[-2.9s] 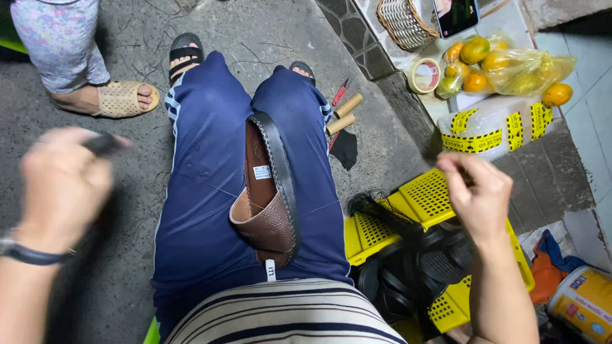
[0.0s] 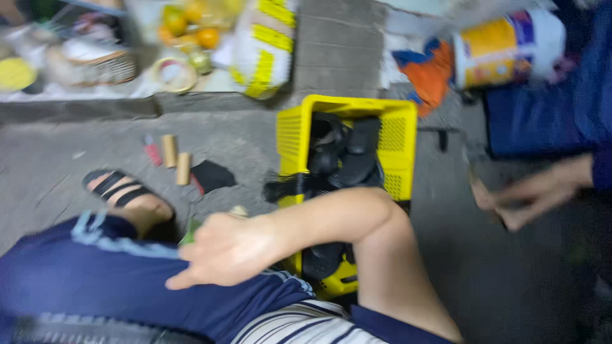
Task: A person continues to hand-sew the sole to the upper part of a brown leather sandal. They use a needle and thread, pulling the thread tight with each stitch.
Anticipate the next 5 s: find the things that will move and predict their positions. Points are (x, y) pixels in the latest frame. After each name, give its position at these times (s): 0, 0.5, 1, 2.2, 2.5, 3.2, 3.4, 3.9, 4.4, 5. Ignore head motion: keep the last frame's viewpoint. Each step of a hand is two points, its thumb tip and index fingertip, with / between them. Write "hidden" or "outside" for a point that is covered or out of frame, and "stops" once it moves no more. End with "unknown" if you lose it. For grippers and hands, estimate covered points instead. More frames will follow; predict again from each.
brown leather sandal: (105, 332) outside outside (124, 341) outside (128, 338) (117, 342) outside outside outside
sewing awl with wooden handle: (238, 213) (199, 301) (151, 329) (164, 321) (164, 325) (180, 298) (178, 298) (205, 298) (165, 325) (143, 339)
thin sewing thread: hidden (173, 342) outside hidden hidden hidden (160, 321) (167, 340) outside outside
right hand: (200, 280)/(168, 302) (193, 316)/(191, 320) (175, 334)/(123, 321) (177, 321)/(171, 326) (179, 333)/(167, 325) (201, 293)/(157, 320) (223, 270)/(179, 302) (204, 318)/(215, 317) (176, 328)/(136, 330) (157, 332)/(138, 340)

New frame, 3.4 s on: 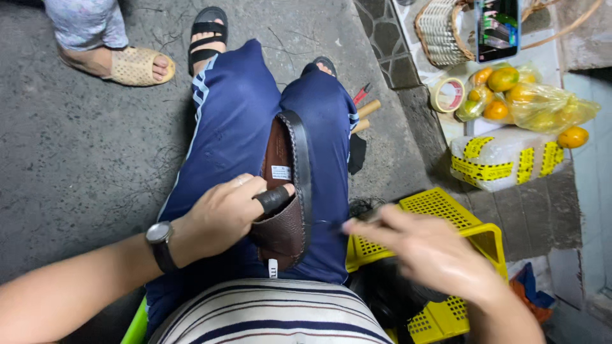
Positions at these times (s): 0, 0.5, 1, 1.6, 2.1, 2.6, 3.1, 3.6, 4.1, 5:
sewing awl with wooden handle: (346, 227) (380, 263) (326, 230) (315, 220) (307, 215) (311, 219) (327, 227) (405, 208) (320, 227) (312, 215)
thin sewing thread: (323, 222) (321, 240) (266, 214) (254, 192) (274, 202) (293, 212) (311, 221) (267, 207) (258, 204) hidden
left hand: (252, 213)/(292, 192) (225, 214)/(254, 195) (249, 217)/(236, 213) (213, 176)/(209, 143) (295, 246)/(279, 201) (279, 217)/(286, 210) (245, 209)/(278, 189) (188, 198)/(217, 171) (237, 161)/(237, 183) (292, 247)/(280, 204)
right hand: (393, 259)/(348, 232) (365, 271)/(364, 276) (323, 238)/(314, 209) (329, 232)/(309, 215) (314, 232)/(304, 218) (321, 241)/(310, 216) (323, 244)/(319, 239) (415, 208)/(407, 188) (319, 223)/(299, 202) (315, 224)/(313, 217)

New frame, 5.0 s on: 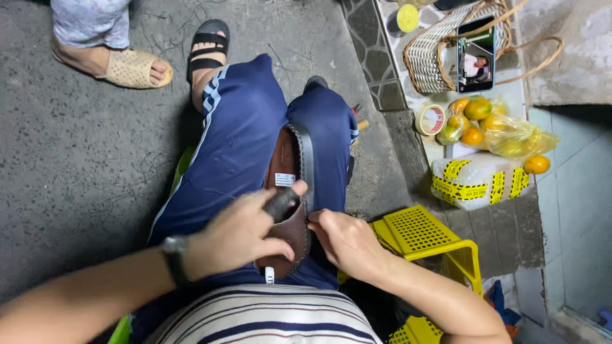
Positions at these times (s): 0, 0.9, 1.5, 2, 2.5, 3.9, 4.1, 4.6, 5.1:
sewing awl with wooden handle: (313, 223) (345, 243) (334, 238) (325, 234) (316, 226) (313, 226) (316, 226) (313, 226) (367, 237)
thin sewing thread: hidden hidden (276, 203) (278, 203) (280, 202) hidden hidden hidden (283, 213)
left hand: (293, 252)/(284, 209) (262, 220)/(262, 222) (171, 170)/(193, 159) (295, 236)/(289, 250) (267, 228)/(277, 180) (267, 221)/(279, 193) (270, 223)/(278, 195) (276, 219)/(286, 200) (259, 216)/(291, 194)
right hand: (315, 232)/(313, 224) (387, 276)/(333, 247) (413, 219)/(410, 211) (336, 224)/(305, 203) (331, 237)/(314, 220) (334, 243)/(314, 224) (331, 245)/(312, 220) (321, 239)/(314, 228) (314, 270)/(310, 268)

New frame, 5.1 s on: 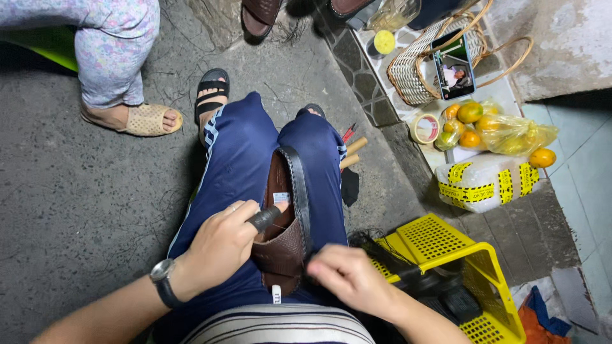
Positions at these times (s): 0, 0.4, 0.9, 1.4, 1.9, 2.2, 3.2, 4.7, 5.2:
sewing awl with wooden handle: (360, 240) (402, 244) (317, 241) (312, 232) (312, 231) (312, 231) (321, 240) (315, 228) (319, 230)
thin sewing thread: (277, 226) (244, 206) (256, 214) (270, 222) hidden hidden hidden (268, 215) (257, 217)
left hand: (257, 232)/(283, 208) (147, 201)/(179, 169) (271, 241)/(275, 259) (232, 222)/(247, 185) (308, 267)/(289, 226) (276, 248)/(269, 250) (255, 233)/(278, 226) (245, 221)/(244, 186) (298, 261)/(290, 210)
right hand: (310, 275)/(307, 275) (431, 221)/(431, 212) (326, 229)/(299, 215) (327, 241)/(310, 226) (325, 246)/(313, 227) (316, 247)/(313, 233) (317, 251)/(316, 243) (318, 242)/(310, 214) (322, 247)/(310, 227)

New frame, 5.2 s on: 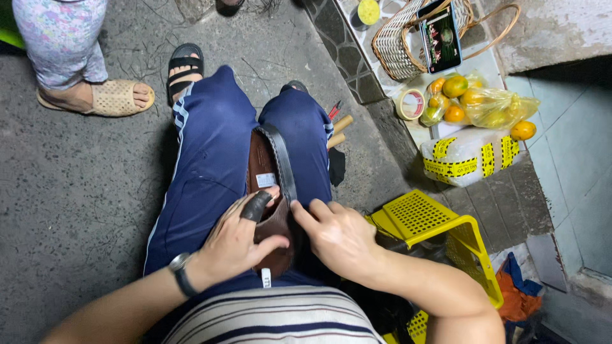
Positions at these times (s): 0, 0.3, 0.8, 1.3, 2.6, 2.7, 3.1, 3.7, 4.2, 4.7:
brown leather sandal: (271, 203) (279, 204) (340, 218) (299, 211) (269, 204) (270, 208) (271, 209) (269, 210) (265, 211) (273, 207)
sewing awl with wooden handle: (308, 214) (310, 215) (339, 243) (322, 221) (328, 219) (292, 263) (334, 230) (309, 227) (310, 218) hidden
thin sewing thread: (241, 204) (234, 205) (222, 208) hidden (305, 217) (305, 220) (308, 234) (260, 220) (244, 206) hidden
left hand: (287, 247)/(276, 196) (304, 254)/(287, 190) (322, 273)/(326, 255) (296, 259)/(283, 202) (259, 222)/(285, 202) (253, 223)/(285, 202) (242, 223)/(269, 203) (252, 230)/(235, 227) (214, 164)/(214, 172) (290, 259)/(282, 210)
right hand: (311, 231)/(298, 212) (312, 224)/(317, 224) (343, 254)/(345, 244) (330, 234)/(324, 228) (372, 246)/(327, 223) (343, 266)/(294, 254) (315, 237)/(314, 240) (309, 239)/(300, 201) (308, 225)/(293, 202) (325, 232)/(301, 210)

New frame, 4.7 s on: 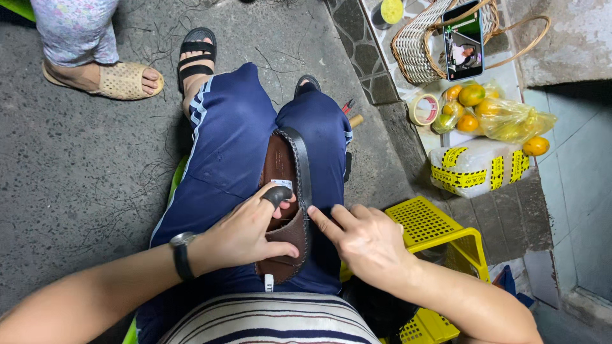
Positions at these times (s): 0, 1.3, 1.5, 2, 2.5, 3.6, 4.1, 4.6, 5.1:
brown leather sandal: (285, 206) (278, 202) (281, 195) (289, 195) (287, 196) (278, 194) (278, 189) (275, 181) (280, 184)
sewing awl with wooden handle: hidden hidden (304, 267) (322, 198) (325, 207) (361, 235) (329, 207) (318, 198) hidden
left hand: (298, 261)/(293, 210) (272, 222)/(283, 207) (270, 215)/(284, 206) (271, 209)/(285, 208) (283, 202)/(274, 213) (263, 206)/(256, 215) (253, 188)/(257, 166) (245, 125)/(237, 145) (295, 228)/(288, 178)
right hand: (336, 236)/(313, 212) (386, 241)/(338, 214) (325, 279)/(296, 262) (333, 200)/(340, 208) (341, 218)/(323, 204) (342, 238)/(338, 243) (326, 213)/(327, 180) (317, 194)/(294, 177) (329, 213)/(309, 198)

